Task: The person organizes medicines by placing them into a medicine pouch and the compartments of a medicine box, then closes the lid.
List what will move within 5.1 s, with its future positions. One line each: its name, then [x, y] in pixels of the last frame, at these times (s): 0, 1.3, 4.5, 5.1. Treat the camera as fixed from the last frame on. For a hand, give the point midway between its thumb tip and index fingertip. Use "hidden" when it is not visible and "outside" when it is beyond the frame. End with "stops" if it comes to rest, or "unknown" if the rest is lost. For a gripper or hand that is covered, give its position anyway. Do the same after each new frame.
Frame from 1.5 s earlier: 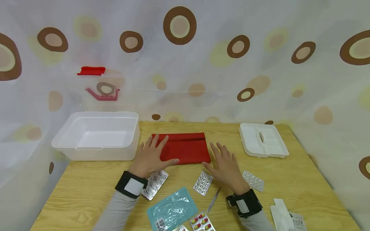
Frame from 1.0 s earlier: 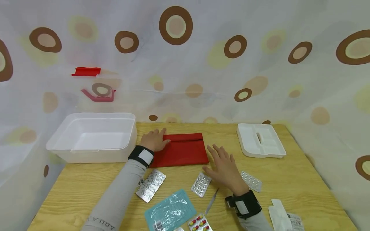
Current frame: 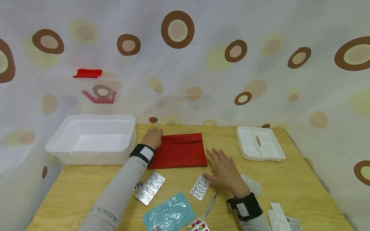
red medicine pouch: [179, 151] [182, 146] [184, 156] [185, 157]
left hand: [165, 137] [173, 137] [172, 139] [174, 144]
right hand: [209, 161] [210, 151] unknown

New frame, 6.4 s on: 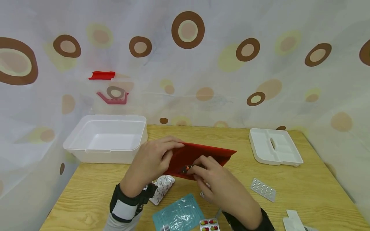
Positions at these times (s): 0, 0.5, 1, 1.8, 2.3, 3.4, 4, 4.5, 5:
red and yellow capsule blister pack: [210, 226] [210, 226] [210, 226] [210, 226] [210, 226] [203, 220] [185, 192] [195, 160] [192, 167]
right hand: [195, 175] [197, 173] [207, 189] [201, 214] [205, 216] [205, 218] [202, 191] [209, 161] [201, 165]

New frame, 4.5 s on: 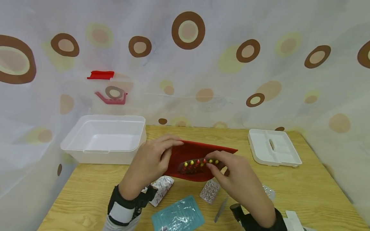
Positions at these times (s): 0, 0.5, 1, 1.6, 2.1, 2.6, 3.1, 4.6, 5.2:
red medicine pouch: [197, 158] [198, 161] [197, 160] [194, 158] [189, 155] [188, 155] [189, 155] [190, 158] [191, 161]
red and yellow capsule blister pack: [198, 165] [193, 170] [192, 173] [194, 171] [190, 167] [189, 167] [188, 167] [188, 171] [187, 174]
metal tweezers: [221, 209] [221, 209] [221, 209] [221, 209] [221, 209] [218, 215] [215, 211] [196, 158] hidden
left hand: [184, 144] [185, 145] [185, 144] [180, 142] [174, 139] [174, 139] [174, 140] [178, 141] [180, 142]
right hand: [209, 163] [201, 166] [202, 166] [216, 175] [221, 199] [223, 208] [222, 205] [201, 162] [195, 165]

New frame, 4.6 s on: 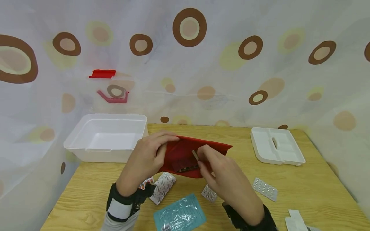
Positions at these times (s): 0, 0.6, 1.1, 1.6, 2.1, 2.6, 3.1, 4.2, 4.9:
right hand: [202, 160] [196, 163] [194, 162] [214, 170] [219, 183] [215, 190] [214, 190] [215, 188] [211, 188]

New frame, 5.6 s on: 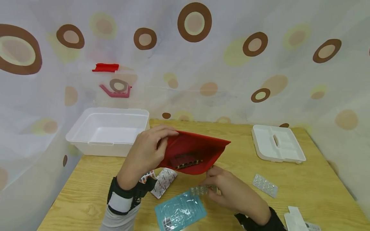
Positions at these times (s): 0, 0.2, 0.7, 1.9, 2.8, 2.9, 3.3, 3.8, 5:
red and yellow capsule blister pack: [190, 164] [190, 163] hidden [190, 172] [192, 170] [191, 169] [192, 163] [193, 165] [191, 167]
small silver tablet blister pack: [201, 191] [202, 190] [201, 176] [191, 166] [188, 165] [187, 164] hidden hidden hidden
left hand: [179, 135] [179, 136] [184, 138] [187, 141] [183, 140] [182, 139] stops
right hand: [207, 186] [207, 188] [206, 176] [202, 164] [205, 164] [207, 167] [199, 192] [197, 193] [199, 202]

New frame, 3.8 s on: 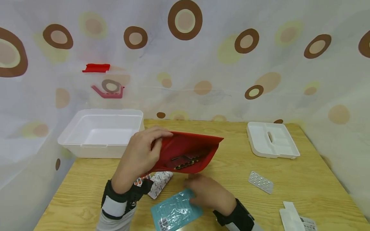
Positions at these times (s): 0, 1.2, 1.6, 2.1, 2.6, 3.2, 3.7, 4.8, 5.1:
red medicine pouch: [186, 151] [184, 153] [187, 155] [187, 155] [190, 157] [191, 159] [192, 158] [187, 151] [186, 149]
teal plastic packet: [176, 210] [174, 214] [177, 216] [183, 201] [202, 164] [184, 165] [188, 167] [188, 159] [188, 156]
left hand: [172, 136] [173, 136] [174, 137] [175, 137] [177, 139] [180, 141] [181, 141] [171, 134] [170, 132]
right hand: [192, 192] [194, 201] [195, 204] [202, 190] [223, 167] [203, 164] [205, 161] [198, 182] [181, 199]

